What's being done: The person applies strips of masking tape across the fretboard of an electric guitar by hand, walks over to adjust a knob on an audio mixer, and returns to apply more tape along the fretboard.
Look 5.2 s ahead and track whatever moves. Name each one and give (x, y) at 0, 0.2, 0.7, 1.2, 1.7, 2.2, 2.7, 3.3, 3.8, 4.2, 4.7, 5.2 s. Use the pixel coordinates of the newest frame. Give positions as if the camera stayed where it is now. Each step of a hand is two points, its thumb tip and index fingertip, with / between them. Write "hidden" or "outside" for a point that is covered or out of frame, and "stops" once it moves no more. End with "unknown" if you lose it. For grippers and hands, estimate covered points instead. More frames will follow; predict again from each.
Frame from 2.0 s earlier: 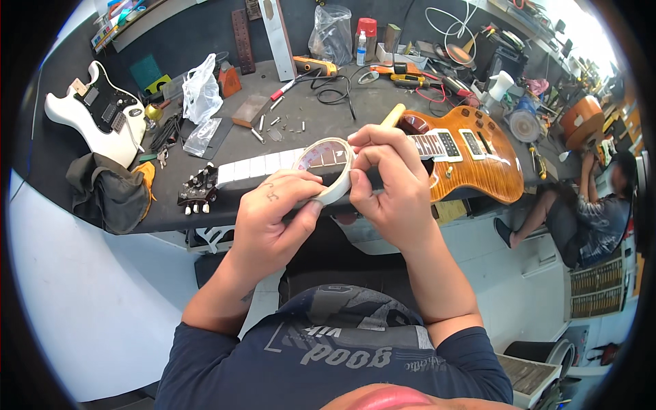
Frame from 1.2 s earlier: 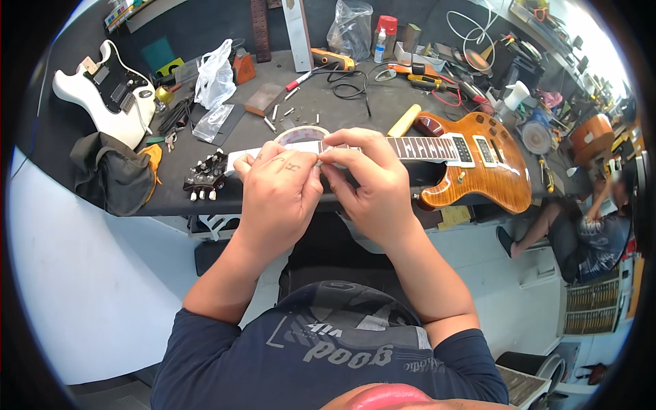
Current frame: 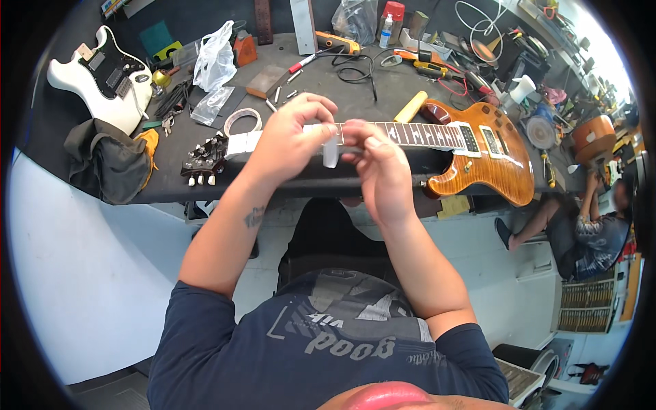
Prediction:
strip of white masking tape: (330, 151) (319, 136) stops
left hand: (331, 124)/(327, 126) (319, 114)/(317, 117) (322, 117)/(321, 122) (320, 120)/(317, 121) (320, 121)/(318, 123) (320, 120)/(318, 121) (322, 122)/(319, 125) (323, 123)/(315, 128) (322, 128)/(313, 122) (313, 118)/(308, 108) (317, 125)/(321, 119) (323, 127)/(315, 135)
right hand: (370, 138)/(350, 123) (341, 149)/(344, 121) (325, 149)/(323, 134) (330, 154)/(330, 146) (331, 156)/(331, 148) (331, 157)/(331, 150) (328, 154)/(327, 144) (328, 155)/(328, 148) stops

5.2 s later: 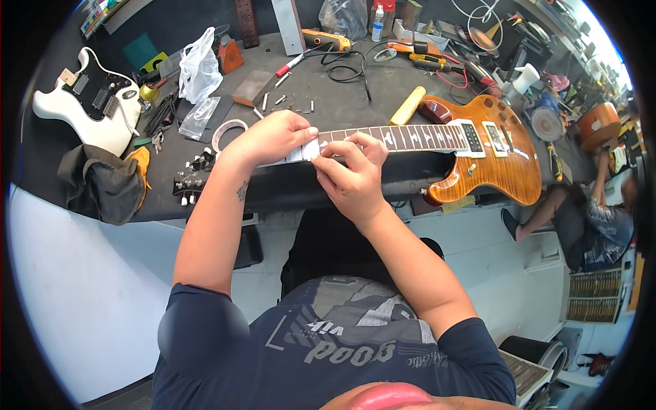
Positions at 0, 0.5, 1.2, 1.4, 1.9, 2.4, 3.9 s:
roll of white masking tape: (231, 136) (231, 136) (233, 135) (234, 135) (279, 130) (298, 140) (276, 133)
left hand: (314, 134)/(307, 143) (318, 164)/(312, 144) (267, 136)/(266, 113) (223, 148)/(228, 139) (260, 153)/(262, 144) (287, 182)/(289, 168) (293, 161)/(292, 145)
right hand: (321, 167)/(316, 160) (329, 187)/(328, 183) (330, 184)/(331, 179) (329, 183)/(329, 179) (331, 157)/(338, 141) (331, 158)/(334, 142) (382, 151)/(389, 128)

